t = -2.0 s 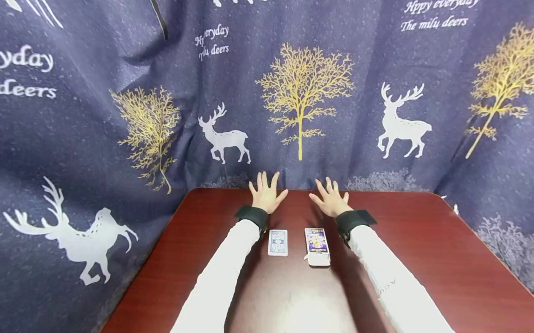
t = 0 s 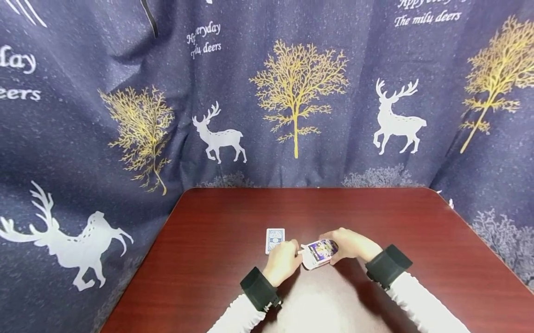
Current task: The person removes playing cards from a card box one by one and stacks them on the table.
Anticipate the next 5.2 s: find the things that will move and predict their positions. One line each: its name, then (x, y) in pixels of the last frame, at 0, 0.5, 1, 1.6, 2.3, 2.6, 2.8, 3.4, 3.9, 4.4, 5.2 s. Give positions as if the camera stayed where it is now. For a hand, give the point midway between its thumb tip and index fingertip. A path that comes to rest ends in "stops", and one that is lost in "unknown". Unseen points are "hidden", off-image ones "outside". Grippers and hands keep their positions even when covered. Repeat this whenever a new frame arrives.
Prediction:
purple playing card box: (320, 252) (315, 246) (313, 242) (313, 237) (316, 234) (317, 233) (318, 232) (319, 230) (320, 231) (318, 232) (316, 234)
blue-backed playing card: hidden hidden hidden (293, 235) (294, 230) (291, 227) (288, 225) (269, 214) (268, 227) (270, 234) (276, 243)
left hand: (297, 256) (296, 251) (296, 247) (293, 241) (284, 235) (280, 231) (276, 227) (262, 210) (267, 219) (272, 224) (274, 228)
right hand: (325, 253) (318, 250) (315, 246) (314, 242) (317, 239) (317, 239) (318, 237) (321, 234) (322, 235) (320, 236) (317, 238)

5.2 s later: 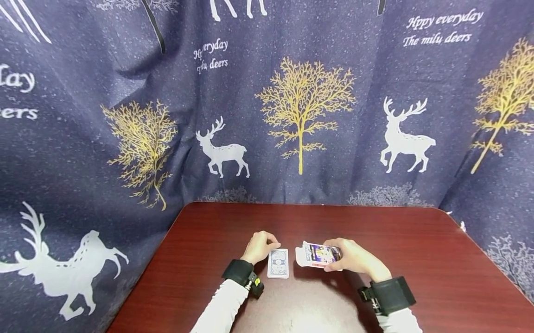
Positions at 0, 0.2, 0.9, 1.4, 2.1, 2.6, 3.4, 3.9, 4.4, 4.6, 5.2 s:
blue-backed playing card: hidden hidden hidden (305, 260) (294, 256) (279, 253) (272, 264) (279, 263) (281, 265) (282, 273) (282, 273)
left hand: (278, 247) (278, 245) (299, 261) (293, 261) (277, 253) (264, 243) (267, 250) (274, 249) (276, 249) (275, 250) (301, 256)

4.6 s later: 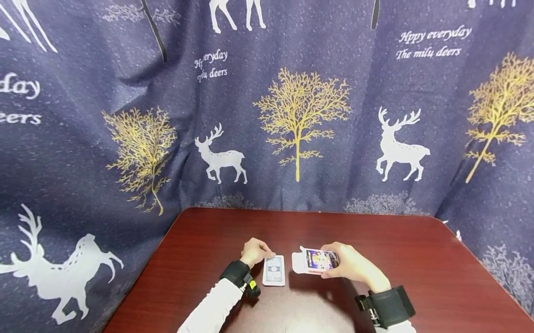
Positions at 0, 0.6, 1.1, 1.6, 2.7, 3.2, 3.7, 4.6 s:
blue-backed playing card: hidden hidden hidden (295, 261) (271, 259) (272, 265) (274, 276) (274, 276)
left hand: (271, 256) (297, 262) (298, 267) (294, 267) (264, 250) (271, 254) (273, 254) (295, 266)

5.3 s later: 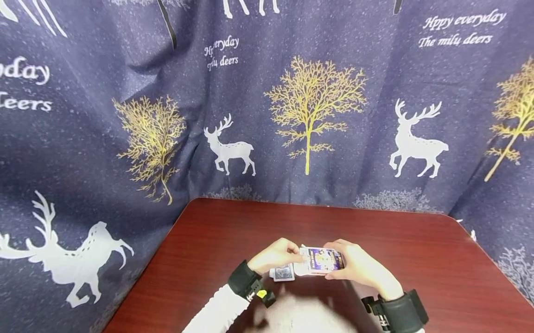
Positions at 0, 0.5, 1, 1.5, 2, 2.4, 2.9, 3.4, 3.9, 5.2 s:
purple playing card box: (324, 260) (328, 260) (334, 257) (335, 257) (336, 256) (337, 256) (335, 257) (333, 258) (330, 259) (336, 257)
blue-backed playing card: (305, 258) (298, 256) (277, 252) (281, 260) (283, 265) (283, 264) (285, 269) stops
left hand: (301, 264) (286, 258) (267, 243) (275, 248) (281, 251) (283, 249) (288, 281) (289, 280) (306, 254) (303, 258)
right hand: (324, 264) (327, 264) (333, 261) (335, 261) (336, 261) (336, 260) (335, 261) (333, 263) (330, 264) (335, 263)

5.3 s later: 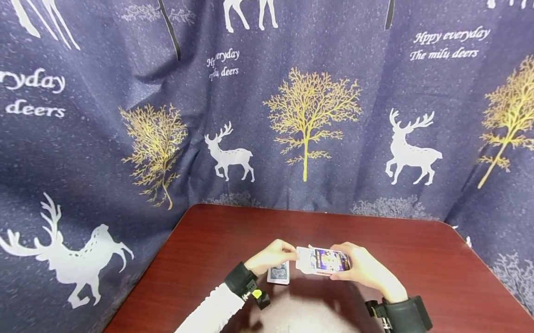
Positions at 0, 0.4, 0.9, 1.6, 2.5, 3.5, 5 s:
blue-backed playing card: (306, 258) (306, 256) (297, 255) (277, 252) (278, 266) stops
blue-backed playing card: hidden hidden hidden (307, 259) (310, 257) (309, 258) (283, 251)
left hand: (298, 261) (296, 260) (281, 257) (266, 247) (277, 252) (296, 249) (270, 245)

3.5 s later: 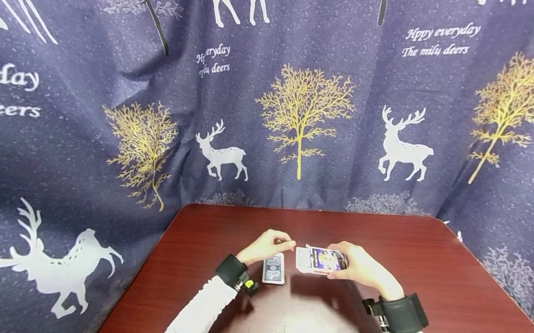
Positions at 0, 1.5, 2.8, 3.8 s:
blue-backed playing card: (305, 258) (278, 252) (271, 265) (273, 270)
left hand: (291, 248) (264, 245) (268, 250) (269, 250)

